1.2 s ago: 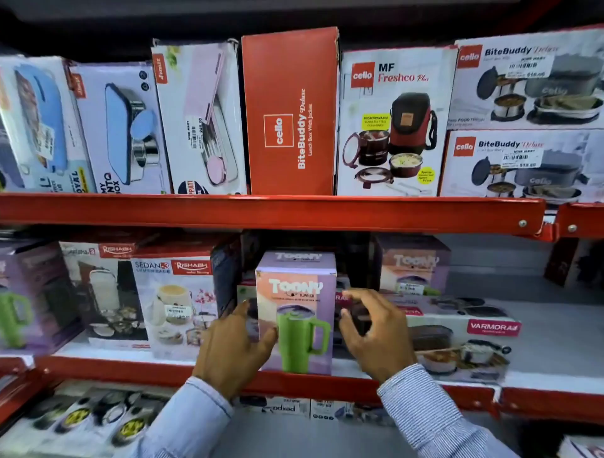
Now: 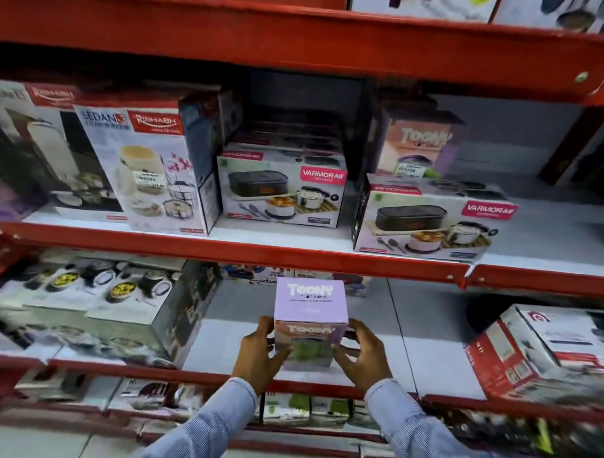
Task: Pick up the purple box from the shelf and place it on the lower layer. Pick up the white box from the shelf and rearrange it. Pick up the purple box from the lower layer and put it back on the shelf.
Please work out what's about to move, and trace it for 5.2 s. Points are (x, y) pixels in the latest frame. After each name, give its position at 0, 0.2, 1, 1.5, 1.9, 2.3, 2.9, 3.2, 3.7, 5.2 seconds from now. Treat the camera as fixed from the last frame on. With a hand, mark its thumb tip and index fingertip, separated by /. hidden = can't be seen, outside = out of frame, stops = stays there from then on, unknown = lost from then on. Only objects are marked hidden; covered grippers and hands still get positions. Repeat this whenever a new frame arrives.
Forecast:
purple Toony tumbler box: (310, 321) (310, 330) (313, 319) (313, 319) (313, 319) (313, 319) (313, 319) (313, 319) (310, 330) (437, 199)
white Varmora lunchbox carton: (432, 219) (432, 219) (432, 219) (448, 188) (361, 174) (279, 203) (277, 210) stops
left hand: (293, 350)/(281, 323) (289, 354)/(282, 331) (392, 245)/(358, 199) (381, 208)/(364, 176) (288, 188)/(274, 164) (220, 218)/(207, 203) (217, 223)/(208, 214) (209, 248)/(189, 222) (290, 358)/(279, 326) (428, 205)/(412, 183)
right hand: (332, 345)/(339, 319) (330, 348)/(336, 326) (474, 231)/(529, 210) (539, 210)/(532, 193) (453, 200)/(455, 179) (353, 224)/(355, 207) (344, 233)/(349, 214) (376, 271)/(375, 260) (339, 359)/(330, 335) (472, 212)/(474, 193)

